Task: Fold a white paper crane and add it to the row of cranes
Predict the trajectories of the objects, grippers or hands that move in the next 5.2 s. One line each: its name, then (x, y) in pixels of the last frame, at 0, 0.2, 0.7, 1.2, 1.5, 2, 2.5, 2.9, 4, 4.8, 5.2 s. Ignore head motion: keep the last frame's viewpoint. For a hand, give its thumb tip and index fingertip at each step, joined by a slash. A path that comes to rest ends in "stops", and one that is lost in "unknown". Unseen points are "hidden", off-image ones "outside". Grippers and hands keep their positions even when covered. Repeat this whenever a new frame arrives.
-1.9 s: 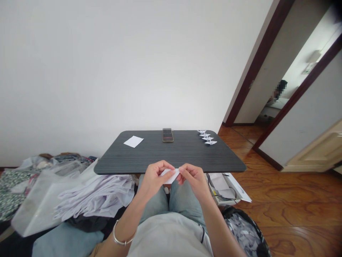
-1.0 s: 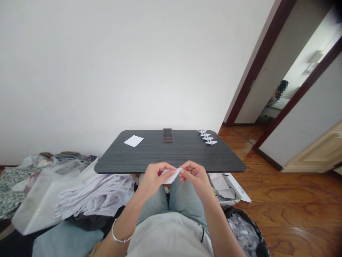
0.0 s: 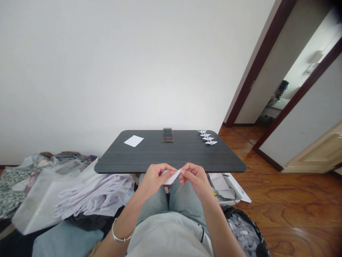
left hand: (176, 172)/(177, 174) (175, 171)/(177, 173) (176, 170)/(177, 173) (174, 168)/(175, 164) (172, 169)/(172, 163) (172, 170)/(173, 164) (176, 171)/(174, 162) (173, 170)/(173, 159) (174, 171)/(171, 157) stops

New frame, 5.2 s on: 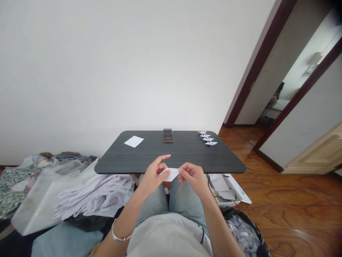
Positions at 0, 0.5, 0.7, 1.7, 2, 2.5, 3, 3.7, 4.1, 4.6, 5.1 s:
partly folded white paper crane: (173, 174) (172, 174) (171, 174) (172, 169) (169, 164) (171, 166) (172, 167) (173, 171) stops
left hand: (172, 170)/(171, 156) (171, 171)/(168, 154) (169, 171)/(165, 154) (171, 169)/(170, 161) (171, 165)/(166, 156) (174, 168)/(172, 167) (171, 165)/(169, 163) (171, 169)/(170, 168) (171, 171)/(172, 170) (171, 171)/(172, 172) (173, 168)/(172, 167)
right hand: (178, 169)/(179, 174) (178, 169)/(179, 174) (178, 168)/(180, 174) (179, 165)/(179, 169) (173, 169)/(174, 173) (177, 166)/(178, 168) (175, 168)/(175, 168) (175, 169)/(176, 169) (176, 170)/(178, 171) (177, 171)/(179, 173) (177, 172)/(178, 174)

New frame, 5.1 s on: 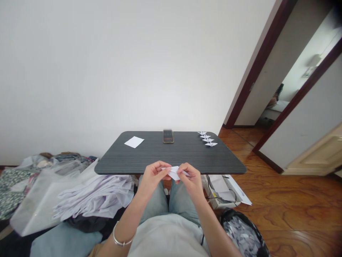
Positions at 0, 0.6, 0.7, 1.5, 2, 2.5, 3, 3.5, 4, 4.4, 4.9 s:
right hand: (177, 172)/(178, 175) (178, 173)/(178, 176) (179, 171)/(178, 174) (176, 170)/(176, 171) (176, 170)/(174, 172) (175, 171)/(174, 171) (175, 173)/(174, 172) (174, 173)/(173, 172) (173, 173)/(172, 172) (175, 170)/(173, 170) (175, 170)/(177, 169)

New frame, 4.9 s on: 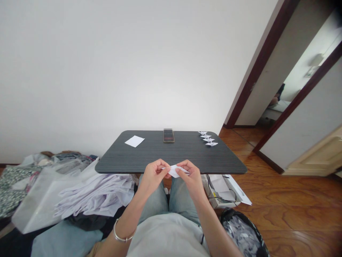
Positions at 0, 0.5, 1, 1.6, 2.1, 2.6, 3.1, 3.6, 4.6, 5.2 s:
right hand: (176, 169)/(177, 168) (178, 165)/(176, 168) (176, 168)/(177, 172) (175, 169)/(174, 173) (176, 168)/(178, 175) stops

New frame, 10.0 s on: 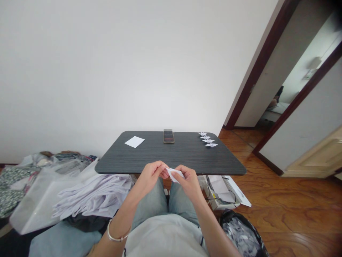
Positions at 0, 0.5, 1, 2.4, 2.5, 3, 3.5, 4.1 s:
left hand: (168, 165)/(170, 172) (170, 170)/(170, 175) (167, 167)/(169, 173) (166, 170)/(168, 173) (164, 169)/(168, 173) (168, 169)/(165, 167) (171, 170)/(168, 162) (167, 170)/(167, 160)

